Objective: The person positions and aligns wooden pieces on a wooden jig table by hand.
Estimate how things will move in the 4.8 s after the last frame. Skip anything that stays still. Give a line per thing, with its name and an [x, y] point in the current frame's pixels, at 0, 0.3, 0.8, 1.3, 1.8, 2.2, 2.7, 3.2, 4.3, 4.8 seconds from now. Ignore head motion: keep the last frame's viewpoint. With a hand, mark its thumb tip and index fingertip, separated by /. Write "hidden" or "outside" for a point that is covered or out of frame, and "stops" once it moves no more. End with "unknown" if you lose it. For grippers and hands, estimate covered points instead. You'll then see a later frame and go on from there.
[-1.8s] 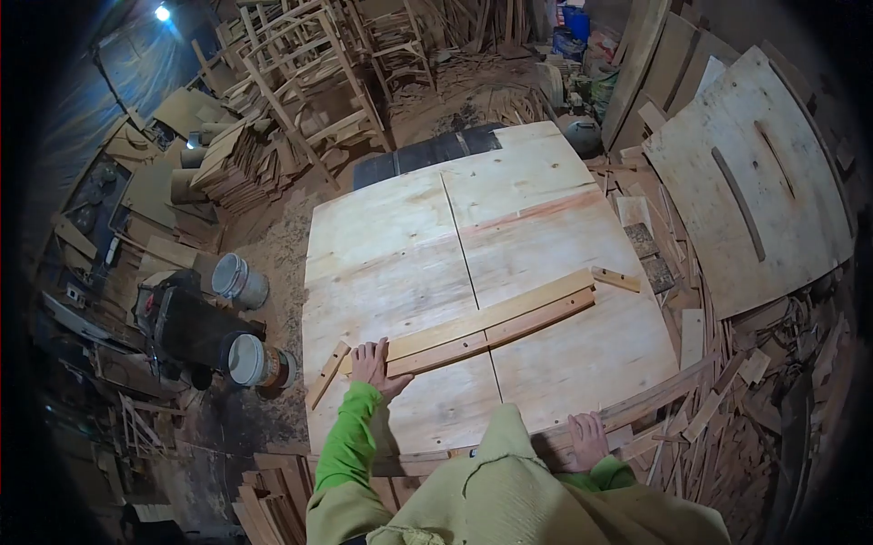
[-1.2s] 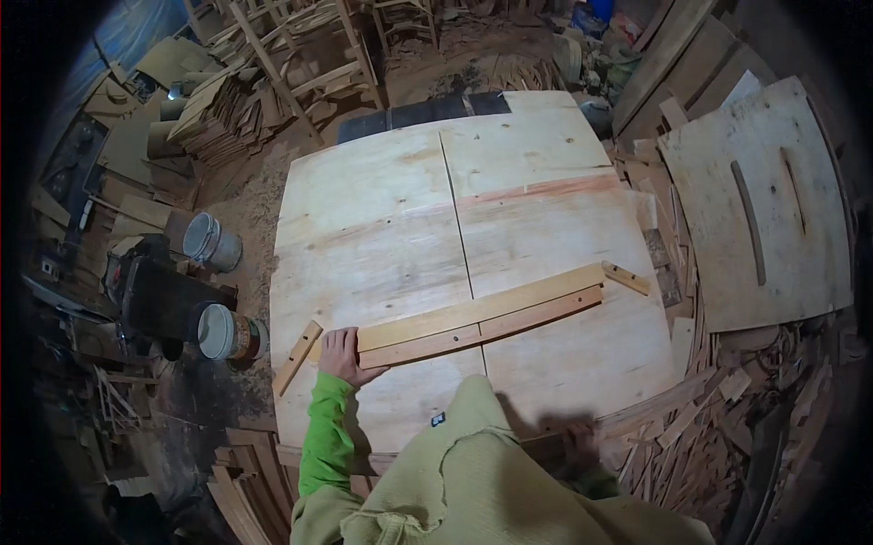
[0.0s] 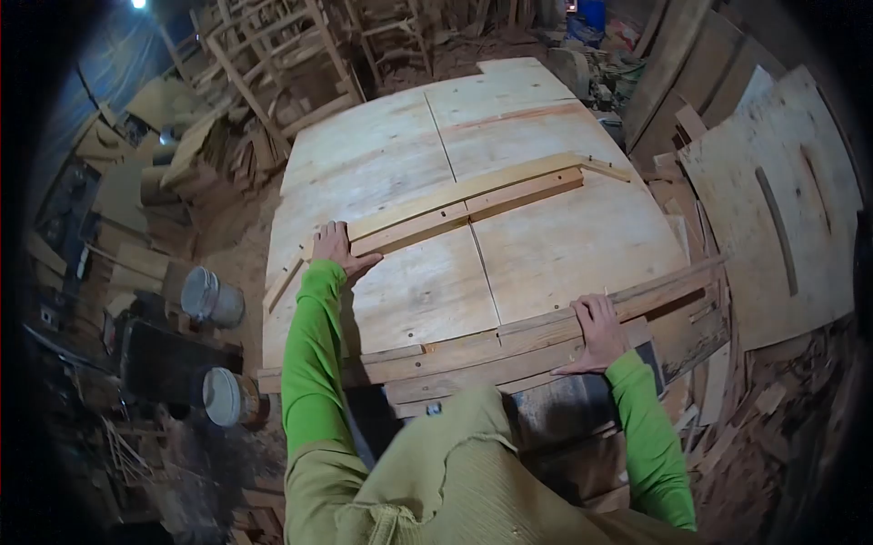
plywood jig sled with wooden guides: [457, 188] [478, 255] [508, 383] [506, 383] [506, 381] [508, 382] [500, 362] [472, 256] [494, 326] [507, 386]
long pale wooden slat: [447, 193] [465, 263] [497, 419] [500, 420] [497, 413] [502, 420] [492, 412] [464, 286] [486, 350] [500, 418]
left hand: [378, 260]/[343, 235] [384, 338]/[345, 308] [414, 487]/[370, 456] [414, 486]/[369, 457] [412, 482]/[365, 451] [417, 488]/[379, 448] [406, 475]/[367, 436] [385, 357]/[350, 312] [397, 425]/[357, 387] [414, 490]/[374, 452]
right hand: [556, 369]/[577, 305] [570, 456]/[597, 396] [604, 539]/[609, 521] outside/[608, 520] [605, 536]/[607, 519] [605, 536]/[610, 519] [606, 517]/[609, 501] [579, 459]/[596, 408] [587, 511]/[608, 469] [604, 540]/[609, 521]

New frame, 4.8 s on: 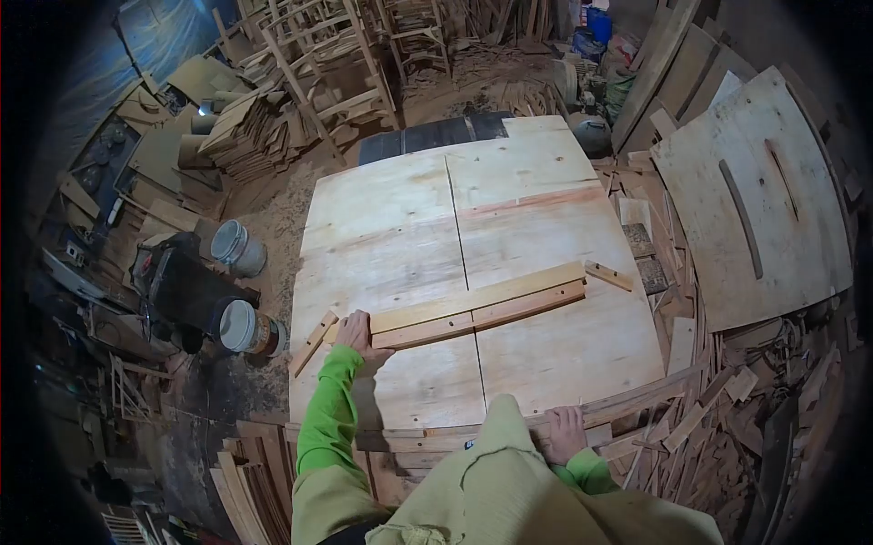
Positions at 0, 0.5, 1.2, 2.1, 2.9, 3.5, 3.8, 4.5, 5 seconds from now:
plywood jig sled with wooden guides: [464, 267] [464, 266] [464, 268] [465, 267] [464, 268] [464, 270] [467, 287] [452, 272] [464, 313]
long pale wooden slat: [461, 301] [459, 302] [461, 302] [461, 302] [462, 305] [461, 299] [459, 288] [443, 281] [460, 341]
left hand: [392, 352]/[368, 318] [395, 351]/[373, 313] [401, 351]/[377, 317] [403, 345]/[377, 316] [397, 349]/[387, 305] [401, 347]/[377, 311] [402, 337]/[376, 305] [397, 327]/[368, 301] [406, 387]/[379, 357]
right hand: [547, 437]/[549, 413] [543, 437]/[549, 411] [538, 440]/[549, 411] [540, 433]/[546, 410] [549, 424]/[550, 416] [543, 422]/[549, 404] [527, 427]/[546, 394] [517, 416]/[533, 385] [531, 455]/[537, 445]

